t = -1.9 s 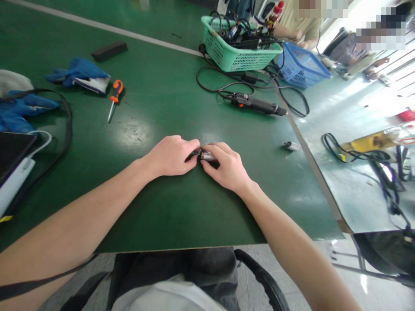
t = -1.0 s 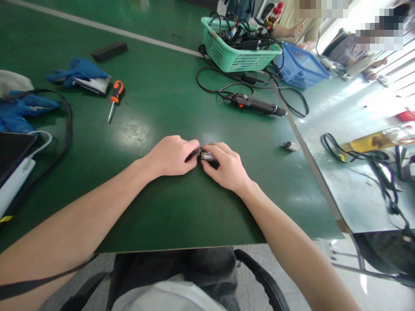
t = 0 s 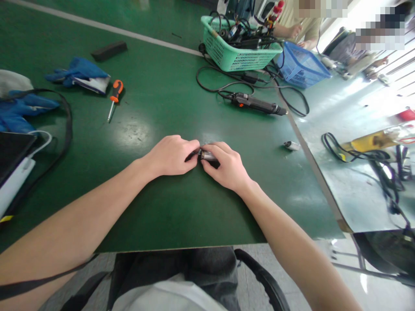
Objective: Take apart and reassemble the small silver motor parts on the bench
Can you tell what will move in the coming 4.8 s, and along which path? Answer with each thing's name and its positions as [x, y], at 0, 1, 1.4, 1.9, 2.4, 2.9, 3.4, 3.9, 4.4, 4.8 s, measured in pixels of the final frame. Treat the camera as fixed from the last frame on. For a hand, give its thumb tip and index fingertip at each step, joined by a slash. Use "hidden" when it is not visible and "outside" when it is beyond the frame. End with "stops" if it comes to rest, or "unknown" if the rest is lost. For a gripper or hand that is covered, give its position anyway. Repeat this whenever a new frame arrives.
larger silver cylindrical motor: [209, 156] [209, 156] [209, 156] [216, 153] [276, 128] [278, 143] [245, 138] [201, 131] [205, 133] [206, 133]
smaller silver and black motor: [292, 145] [292, 145] [292, 145] [292, 145] [292, 145] [266, 144] [235, 142] [198, 140] [204, 139] [206, 152]
small black hand tool: [193, 155] [193, 155] [192, 155] [192, 154] [191, 152] [192, 153] [186, 150] [184, 147] [192, 145] hidden
left hand: [196, 155]/[193, 156] [196, 156]/[193, 156] [197, 156]/[193, 155] [200, 157]/[193, 153] [198, 154]/[192, 154] [198, 155]/[192, 155] [190, 147]/[187, 152] [190, 144]/[188, 147] [189, 145]/[200, 128] [188, 145]/[199, 127]
right hand: [205, 161]/[199, 150] [205, 161]/[199, 151] [205, 161]/[200, 150] [217, 157]/[206, 150] [272, 130]/[266, 123] [273, 144]/[270, 141] [195, 134]/[190, 131] [206, 134]/[199, 126] [205, 147]/[201, 139] [205, 160]/[202, 154]

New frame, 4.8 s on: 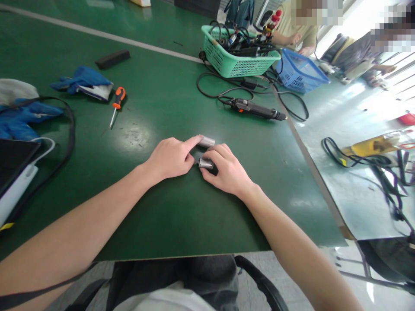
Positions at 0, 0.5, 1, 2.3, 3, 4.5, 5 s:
left hand: [188, 154]/[200, 136] [189, 153]/[202, 135] [190, 158]/[197, 151] [195, 167]/[192, 166] stops

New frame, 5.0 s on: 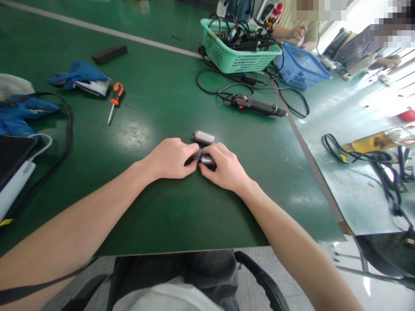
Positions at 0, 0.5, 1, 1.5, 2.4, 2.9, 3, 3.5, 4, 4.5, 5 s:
larger silver cylindrical motor: [204, 137] [204, 137] [204, 137] [204, 137] [204, 137] [204, 137] [204, 137] [204, 137] [204, 137] [203, 138] [208, 156]
smaller silver and black motor: [207, 161] [207, 160] [208, 159] [207, 159] [207, 159] [204, 157] [207, 157] [288, 152] [289, 151] stops
small black hand tool: [191, 160] [190, 159] [190, 159] [191, 159] [191, 159] [191, 159] [191, 158] [189, 157] [188, 156] [186, 150] [189, 153]
left hand: [196, 161]/[191, 160] [195, 160]/[190, 160] [194, 160]/[190, 160] [195, 160]/[190, 159] [195, 160]/[191, 158] [195, 161]/[192, 157] [197, 162]/[193, 156] [194, 160]/[191, 157] [194, 157]/[189, 157] [190, 149]/[188, 151] [196, 153]/[193, 150]
right hand: [203, 164]/[201, 158] [204, 164]/[202, 158] [204, 164]/[200, 156] [204, 164]/[198, 157] [204, 164]/[197, 157] [202, 165]/[192, 161] [206, 166]/[197, 163] [285, 153]/[278, 146] [283, 155]/[284, 139] [199, 145]/[200, 130] [207, 163]/[202, 152]

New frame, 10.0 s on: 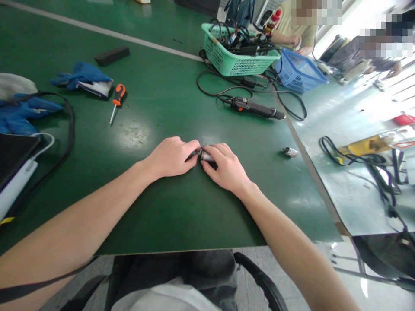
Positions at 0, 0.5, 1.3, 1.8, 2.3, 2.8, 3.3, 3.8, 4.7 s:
larger silver cylindrical motor: [209, 155] [210, 156] [210, 156] [218, 148] [284, 140] [264, 139] [238, 138] [206, 137] [206, 137]
smaller silver and black motor: [290, 152] [290, 152] [290, 152] [290, 152] [290, 152] [268, 151] [240, 149] [205, 147] [211, 153]
small black hand tool: [193, 155] [193, 155] [193, 155] [192, 155] [192, 153] [190, 154] [188, 144] [192, 151] [196, 151]
left hand: [196, 155]/[195, 152] [197, 155]/[194, 152] [197, 155]/[195, 153] [200, 158]/[194, 152] [200, 154]/[192, 154] [192, 155]/[195, 151] [186, 146]/[188, 145] [191, 152]/[202, 135] [192, 152]/[203, 138]
right hand: [204, 161]/[199, 151] [204, 162]/[199, 151] [204, 162]/[200, 151] [219, 150]/[210, 144] [280, 141]/[276, 136] [239, 140]/[231, 138] [197, 136]/[191, 126] [205, 155]/[200, 145] [208, 158]/[207, 149]

